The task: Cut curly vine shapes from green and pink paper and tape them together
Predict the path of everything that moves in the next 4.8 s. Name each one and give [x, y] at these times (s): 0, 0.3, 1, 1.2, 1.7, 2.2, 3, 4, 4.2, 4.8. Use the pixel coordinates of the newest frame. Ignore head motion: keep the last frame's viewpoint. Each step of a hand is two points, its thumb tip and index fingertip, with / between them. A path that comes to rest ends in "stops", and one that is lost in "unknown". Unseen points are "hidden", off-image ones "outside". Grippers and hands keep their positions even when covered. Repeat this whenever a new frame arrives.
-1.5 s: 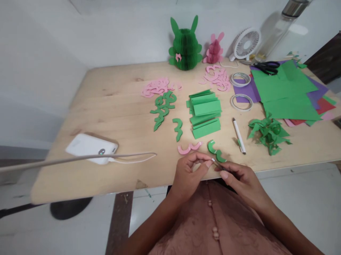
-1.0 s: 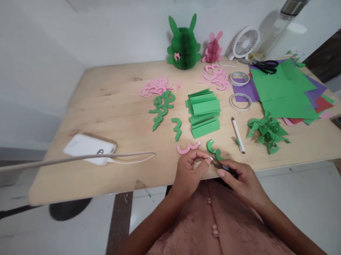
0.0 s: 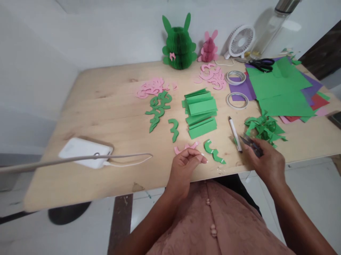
small white piece of tape: [203, 155] [200, 156] [189, 166] [189, 165] [191, 164] [192, 162] [200, 167] [201, 158] [203, 158] [209, 152]
left hand: [202, 156]/[201, 159] [200, 158]/[198, 160] [187, 167]/[188, 169] [179, 161]/[181, 163] [179, 156]/[180, 158] [190, 164]/[192, 166] [197, 169]/[199, 171] [203, 161]/[201, 163] [204, 161]/[202, 162] [212, 166]/[211, 154]
right hand: [245, 146]/[250, 140] [244, 142]/[249, 137] [235, 151]/[235, 142] [218, 157]/[217, 146] [213, 157]/[211, 147] [213, 153]/[211, 144] [212, 151]/[211, 144] [215, 149]/[214, 143] stops

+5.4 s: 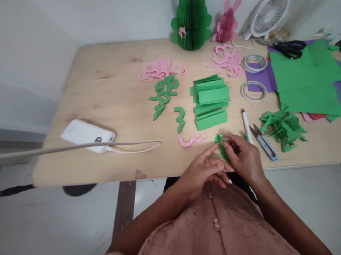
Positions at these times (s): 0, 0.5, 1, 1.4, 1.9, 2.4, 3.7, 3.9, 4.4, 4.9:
left hand: [227, 166]/[220, 145] [225, 166]/[224, 146] [225, 167]/[221, 145] [225, 166]/[222, 146] [223, 164]/[222, 146] [223, 163]/[221, 146] [216, 152]/[222, 148] stops
right hand: [225, 144]/[223, 137] [225, 144]/[223, 136] [225, 145]/[223, 137] [227, 147]/[219, 142] [224, 145]/[219, 143] stops

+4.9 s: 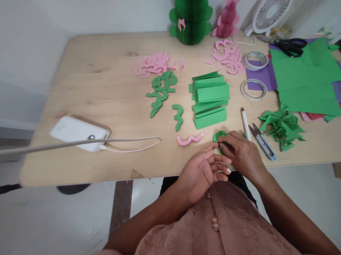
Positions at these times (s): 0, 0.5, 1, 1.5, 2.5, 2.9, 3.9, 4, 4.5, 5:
green curly paper cutout: [219, 139] [221, 140] [221, 141] [221, 143] [223, 147] stops
left hand: [213, 151]/[220, 147] [219, 157]/[219, 147] [221, 159]/[220, 147] [223, 159]/[221, 147] [220, 149]/[221, 152] stops
right hand: [222, 143]/[218, 144] [223, 144]/[218, 144] [223, 145]/[219, 144] [223, 144]/[221, 146] [225, 148]/[223, 150] stops

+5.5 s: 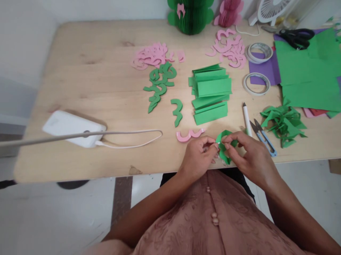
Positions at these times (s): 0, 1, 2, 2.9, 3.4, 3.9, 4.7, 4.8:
green curly paper cutout: [225, 146] [224, 146] [227, 142] [225, 138] [228, 140] stops
left hand: [218, 146]/[220, 150] [219, 146]/[218, 149] [221, 154]/[225, 158] [222, 148]/[220, 151] [222, 149]/[222, 151] [180, 144]/[186, 137] [175, 134]/[177, 133] [177, 135]/[178, 136]
right hand: [227, 145]/[224, 145] [228, 147]/[223, 146] [229, 140]/[225, 136] [226, 146]/[231, 124] [225, 149]/[229, 126] stops

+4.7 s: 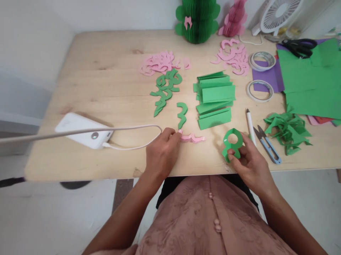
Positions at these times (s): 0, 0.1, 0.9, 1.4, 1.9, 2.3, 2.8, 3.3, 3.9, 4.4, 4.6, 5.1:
green curly paper cutout: [232, 145] [232, 145] [230, 143] [228, 144] [227, 144] [229, 146] [230, 145] [229, 145] [229, 144] [228, 142] [227, 142] [224, 142]
pink curly paper cutout: [191, 137] [193, 136] [202, 138] stops
left hand: [179, 138]/[181, 137] [181, 139]/[182, 140] [216, 160]/[215, 153] [224, 157]/[223, 160] [224, 156]/[222, 158] [225, 159]/[224, 161] [201, 154]/[203, 148] [195, 146]/[193, 147] [195, 146]/[194, 146] [196, 146]/[195, 148] [194, 146]/[194, 148] [193, 145]/[194, 149]
right hand: [229, 153]/[232, 133] [228, 153]/[232, 133] [227, 153]/[230, 131] [226, 157]/[229, 133] [226, 162]/[229, 137] [229, 163]/[230, 141] [226, 161]/[228, 141] [226, 160]/[228, 141] [227, 159]/[229, 138] [229, 157]/[231, 138] [228, 157]/[230, 137] [227, 157]/[228, 138]

